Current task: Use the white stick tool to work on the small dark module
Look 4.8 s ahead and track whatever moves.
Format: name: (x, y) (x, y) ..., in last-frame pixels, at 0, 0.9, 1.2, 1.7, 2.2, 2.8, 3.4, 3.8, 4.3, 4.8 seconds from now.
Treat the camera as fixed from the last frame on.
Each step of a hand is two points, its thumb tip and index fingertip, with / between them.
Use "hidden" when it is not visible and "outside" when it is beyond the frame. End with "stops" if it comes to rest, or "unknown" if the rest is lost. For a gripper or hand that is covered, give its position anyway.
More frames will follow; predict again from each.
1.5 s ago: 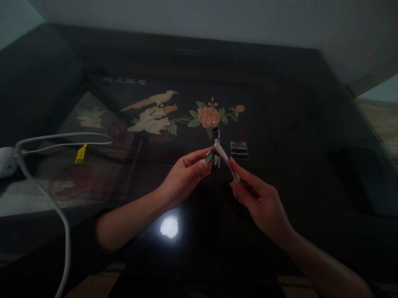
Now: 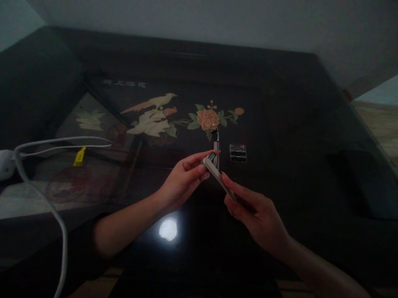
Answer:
white stick-shaped brush: (224, 184) (227, 178) (224, 182) (229, 174) (224, 180) (229, 174) (227, 175) (230, 173) (224, 181) (231, 172)
right hand: (226, 202)/(217, 176) (228, 195)/(219, 170) (227, 201)/(216, 175) (231, 189)/(223, 166) (227, 197)/(217, 173) (230, 190)/(222, 167) (229, 190)/(221, 166) (231, 188)/(223, 165) (227, 198)/(217, 174) (231, 186)/(224, 164)

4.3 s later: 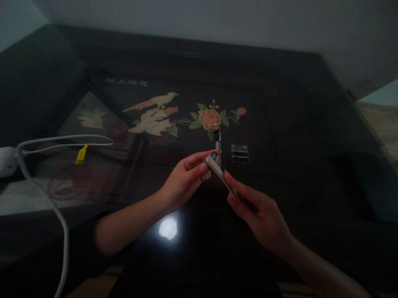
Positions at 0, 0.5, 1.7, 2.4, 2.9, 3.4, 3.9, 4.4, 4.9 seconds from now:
white stick-shaped brush: (226, 182) (233, 172) (231, 175) (232, 172) (226, 182) (232, 173) (228, 177) stops
right hand: (228, 199)/(219, 175) (233, 187)/(226, 164) (231, 190)/(224, 167) (233, 187)/(226, 165) (228, 199)/(218, 175) (231, 188)/(226, 164) (230, 195)/(220, 171) (230, 190)/(223, 168) (229, 194)/(221, 171)

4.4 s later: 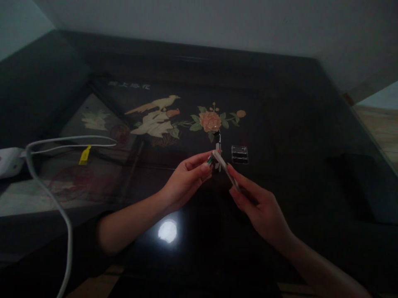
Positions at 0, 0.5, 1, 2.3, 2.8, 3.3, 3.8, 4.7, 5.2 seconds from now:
right hand: (230, 190)/(224, 169) (230, 194)/(221, 171) (231, 192)/(222, 170) (233, 188)/(225, 166) (228, 199)/(219, 174) (233, 188)/(226, 165) (230, 199)/(221, 173) (229, 196)/(220, 173) (232, 189)/(225, 167)

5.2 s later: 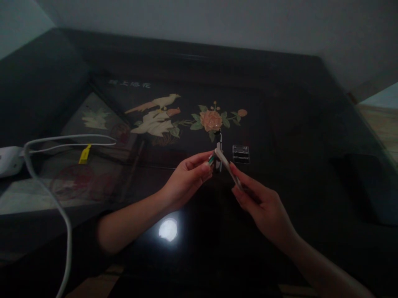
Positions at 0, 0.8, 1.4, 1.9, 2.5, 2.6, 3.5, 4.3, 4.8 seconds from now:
white stick-shaped brush: (233, 174) (229, 177) (230, 176) (232, 174) (228, 179) (228, 181) (229, 176) (233, 172) (227, 181)
right hand: (233, 189)/(226, 166) (231, 194)/(223, 172) (231, 193)/(223, 170) (233, 190)/(226, 168) (231, 196)/(221, 173) (229, 199)/(220, 174) (230, 194)/(221, 170) (234, 187)/(226, 165) (229, 199)/(220, 175)

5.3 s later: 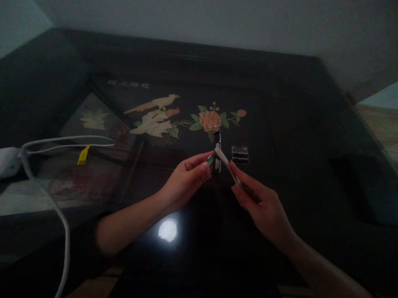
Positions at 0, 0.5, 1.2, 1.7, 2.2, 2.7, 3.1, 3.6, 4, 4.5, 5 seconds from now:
white stick-shaped brush: (233, 172) (226, 182) (232, 172) (226, 182) (231, 173) (254, 163) (237, 168) (222, 190) (251, 176) stops
small dark razor cartridge with green strip: (211, 159) (213, 157) (211, 158) (213, 156) (211, 160) (218, 163) (218, 167) (221, 173) (227, 175) (227, 177) (226, 188)
left hand: (212, 165)/(218, 156) (212, 164)/(218, 154) (212, 164)/(218, 156) (213, 164)/(219, 154) (213, 164)/(218, 157) (222, 174)/(222, 155) (223, 182)/(219, 159) (229, 190)/(223, 168) (222, 175)/(218, 177) (221, 176)/(217, 178) (219, 193)/(237, 184)
right hand: (233, 188)/(226, 165) (228, 201)/(219, 175) (233, 188)/(226, 165) (227, 202)/(219, 177) (231, 189)/(224, 167) (242, 180)/(242, 155) (225, 185)/(222, 177) (228, 185)/(212, 182) (233, 179)/(234, 180) (232, 182)/(236, 182) (229, 187)/(230, 188)

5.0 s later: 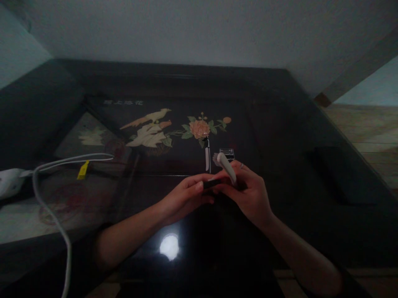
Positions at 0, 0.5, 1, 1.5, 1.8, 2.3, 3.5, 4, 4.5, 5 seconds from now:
white stick-shaped brush: (230, 171) (229, 170) (226, 180) (216, 162) (212, 168) stops
small dark razor cartridge with green strip: (211, 183) (211, 184) (213, 187) (195, 158) (189, 155) stops
left hand: (204, 186)/(221, 180) (203, 186)/(219, 184) (210, 189)/(221, 185) (192, 159)/(201, 157) (187, 156)/(196, 150) (191, 160)/(196, 156) (190, 157)/(198, 153) (191, 158)/(198, 155) (190, 156)/(198, 152) (190, 155)/(198, 153)
right hand: (214, 182)/(216, 183) (213, 185)/(214, 182) (213, 188)/(213, 187) (218, 176)/(212, 160) (214, 180)/(206, 163) stops

